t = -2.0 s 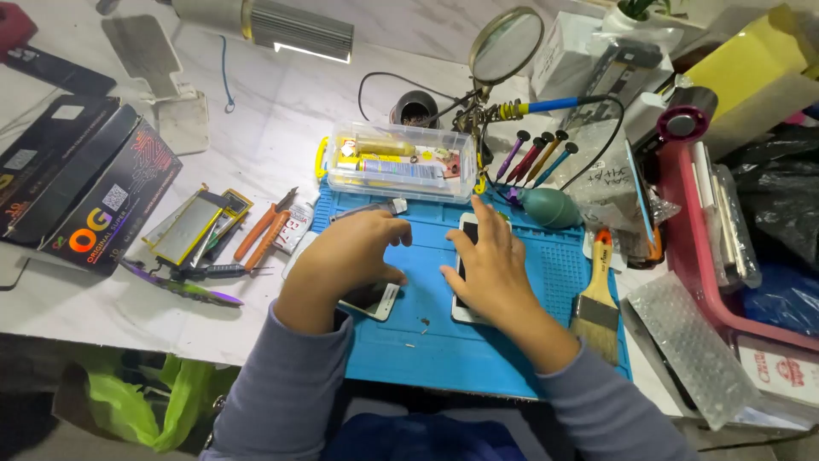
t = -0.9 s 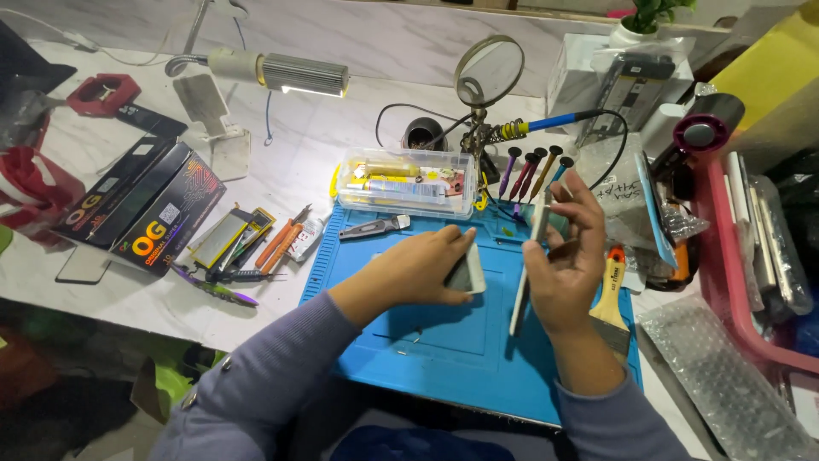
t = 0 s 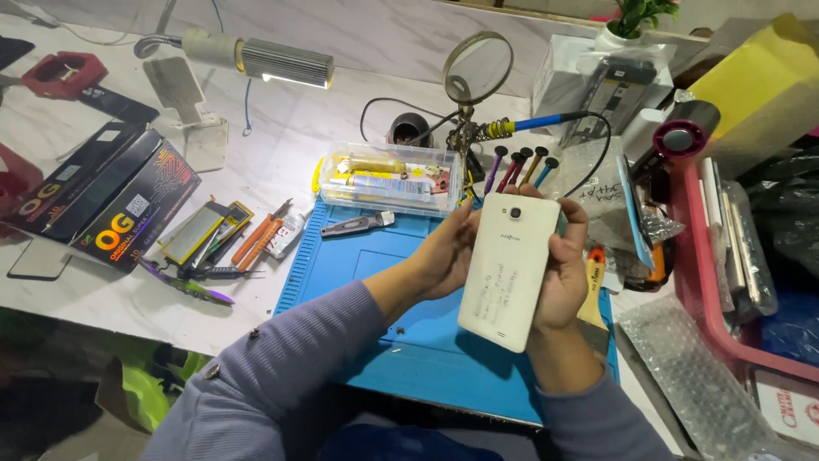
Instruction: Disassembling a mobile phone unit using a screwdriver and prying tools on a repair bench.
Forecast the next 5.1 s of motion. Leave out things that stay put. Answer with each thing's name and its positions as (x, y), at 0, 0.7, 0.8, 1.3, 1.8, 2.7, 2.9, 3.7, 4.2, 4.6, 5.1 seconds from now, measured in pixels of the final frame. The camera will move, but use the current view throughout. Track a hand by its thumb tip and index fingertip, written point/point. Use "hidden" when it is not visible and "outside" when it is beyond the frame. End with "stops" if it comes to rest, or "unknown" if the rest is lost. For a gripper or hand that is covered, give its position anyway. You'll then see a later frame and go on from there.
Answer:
white smartphone with writing on its back: (509, 270) (386, 168) (380, 170) (387, 176) (396, 206) (444, 221) (439, 219) (435, 214) (425, 211) (423, 209) (427, 216)
black-handled prying tool: (357, 224) (357, 224) (357, 224) (357, 224) (403, 246) (515, 298) (500, 296) (492, 303) (478, 283) (467, 293) (497, 282)
left hand: (472, 204)/(512, 211) (353, 121)/(405, 136) (343, 139)/(401, 124) (344, 142)/(410, 126) (360, 217)/(411, 124) (454, 251)/(454, 195) (451, 236)/(447, 185) (455, 218)/(431, 182) (439, 199)/(418, 174) (436, 199)/(414, 176) (443, 206)/(423, 171)
right hand: (552, 240)/(562, 204) (429, 253)/(426, 241) (400, 260)/(402, 252) (390, 236)/(395, 229) (440, 218)/(447, 211) (475, 253)/(490, 245) (462, 243)/(473, 243) (453, 245)/(456, 246) (442, 243)/(444, 246) (443, 247)/(438, 249) (452, 244)/(461, 243)

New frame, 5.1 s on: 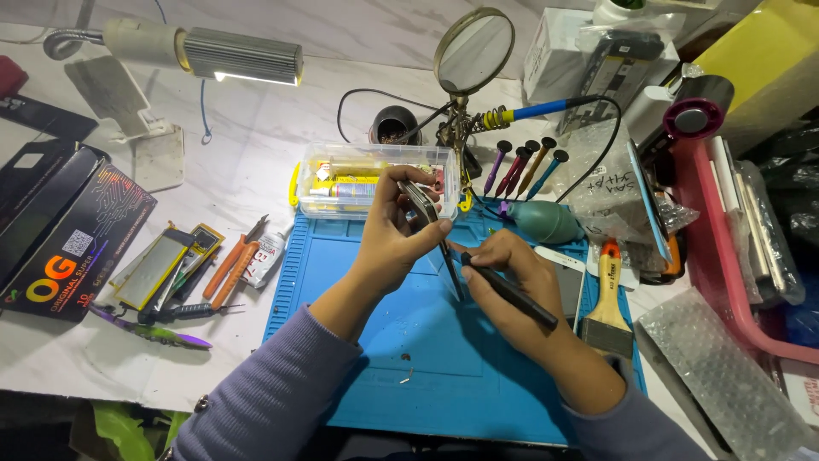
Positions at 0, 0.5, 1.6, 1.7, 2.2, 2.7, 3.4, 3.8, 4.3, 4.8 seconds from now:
white smartphone with writing on its back: (434, 236) (436, 233) (427, 233) (424, 232) (423, 233) (422, 233) (429, 230) (429, 222) (419, 231) (393, 234)
black-handled prying tool: (508, 291) (514, 273) (496, 290) (487, 300) (494, 294) (490, 293) (506, 274) (492, 303) (482, 305) (506, 344)
left hand: (454, 224)/(424, 182) (453, 224)/(417, 173) (438, 219)/(416, 157) (435, 217)/(415, 157) (430, 209)/(411, 155) (432, 211)/(411, 156) (436, 212)/(407, 164) (446, 216)/(403, 150) (433, 231)/(381, 164) (385, 206)/(376, 156)
right hand: (467, 268)/(477, 265) (471, 255)/(486, 256) (457, 268)/(468, 264) (450, 274)/(456, 273) (452, 266)/(457, 267) (450, 267)/(458, 267) (467, 255)/(483, 259) (453, 272)/(463, 272) (449, 279)/(448, 263) (479, 311)/(459, 297)

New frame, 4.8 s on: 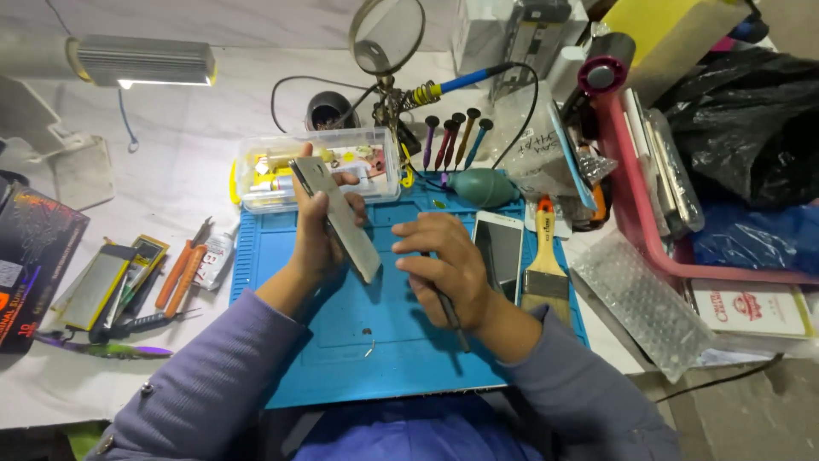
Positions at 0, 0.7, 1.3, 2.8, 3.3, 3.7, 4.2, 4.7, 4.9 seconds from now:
white smartphone with writing on its back: (337, 219) (367, 227) (372, 227) (363, 232) (354, 223) stops
black-handled prying tool: (445, 302) (437, 242) (443, 244) (442, 254) (443, 252) (437, 254) (411, 286) (447, 240) (442, 247)
left hand: (322, 193)/(309, 146) (362, 205)/(317, 165) (375, 214)/(339, 170) (380, 224)/(337, 177) (358, 206)/(317, 169) (359, 206)/(318, 169) (360, 210)/(315, 174) (363, 209)/(314, 170) (359, 205)/(311, 163)
right hand: (413, 277)/(395, 267) (441, 231)/(404, 221) (409, 241)/(411, 230) (402, 249)/(403, 246) (405, 249)/(409, 242) (398, 249)/(402, 246) (383, 270)/(385, 263) (410, 240)/(415, 240) (402, 245)/(406, 244)

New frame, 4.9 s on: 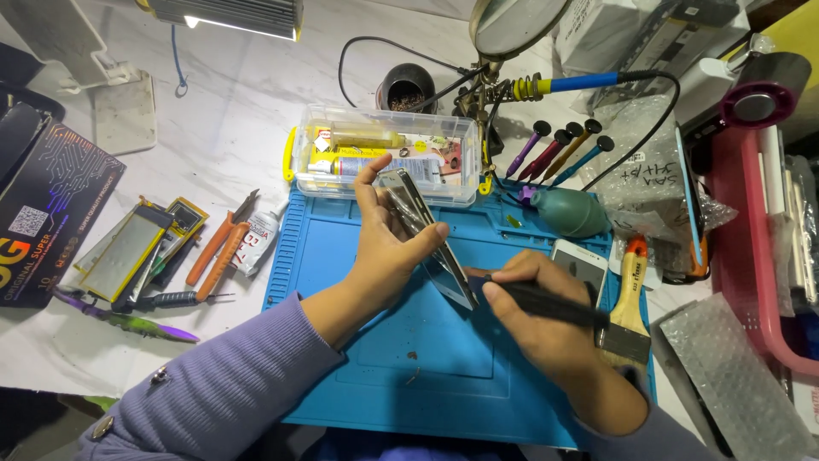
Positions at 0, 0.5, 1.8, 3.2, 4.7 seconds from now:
white smartphone with writing on its back: (429, 239) (420, 240) (411, 230) (502, 260) (500, 338)
black-handled prying tool: (540, 301) (567, 375) (543, 357) (682, 320) (580, 429)
left hand: (443, 225)/(390, 158) (412, 205)/(391, 170) (401, 206)/(356, 172) (489, 281)/(474, 240) (512, 359)/(520, 283)
right hand: (489, 287)/(493, 285) (508, 343)/(521, 339) (488, 314)/(500, 313) (603, 272)/(623, 275) (568, 424)/(524, 366)

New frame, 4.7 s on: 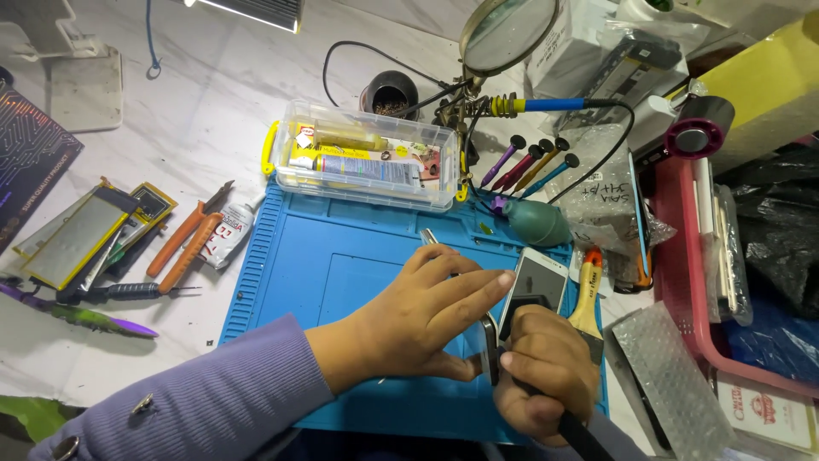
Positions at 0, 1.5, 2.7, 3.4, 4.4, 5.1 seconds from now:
white smartphone with writing on its back: (484, 336) (433, 268) (424, 264) (420, 259) (421, 253) (415, 246)
black-handled prying tool: (561, 417) (543, 350) (522, 322) (507, 346) (498, 357) (510, 314)
left hand: (493, 357)/(507, 283) (460, 305)/(428, 206) (434, 252)/(406, 194) (438, 261)/(407, 201) (423, 232)/(400, 194) (401, 209)/(379, 179)
right hand: (551, 412)/(507, 362) (503, 325)/(522, 303) (472, 294)/(477, 278) (458, 313)/(458, 302) (460, 316)/(463, 317) (464, 290)/(474, 285)

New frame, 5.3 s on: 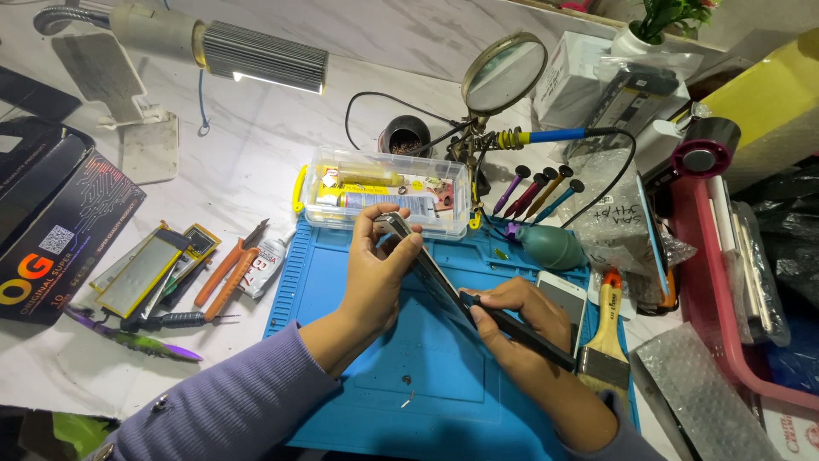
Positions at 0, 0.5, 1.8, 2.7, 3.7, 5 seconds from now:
black-handled prying tool: (520, 332) (512, 348) (526, 322) (519, 321) (489, 369) hidden
right hand: (476, 309)/(482, 304) (480, 314)/(486, 313) (478, 311)/(483, 299) (472, 306)/(471, 297) (464, 323)/(469, 324) unknown

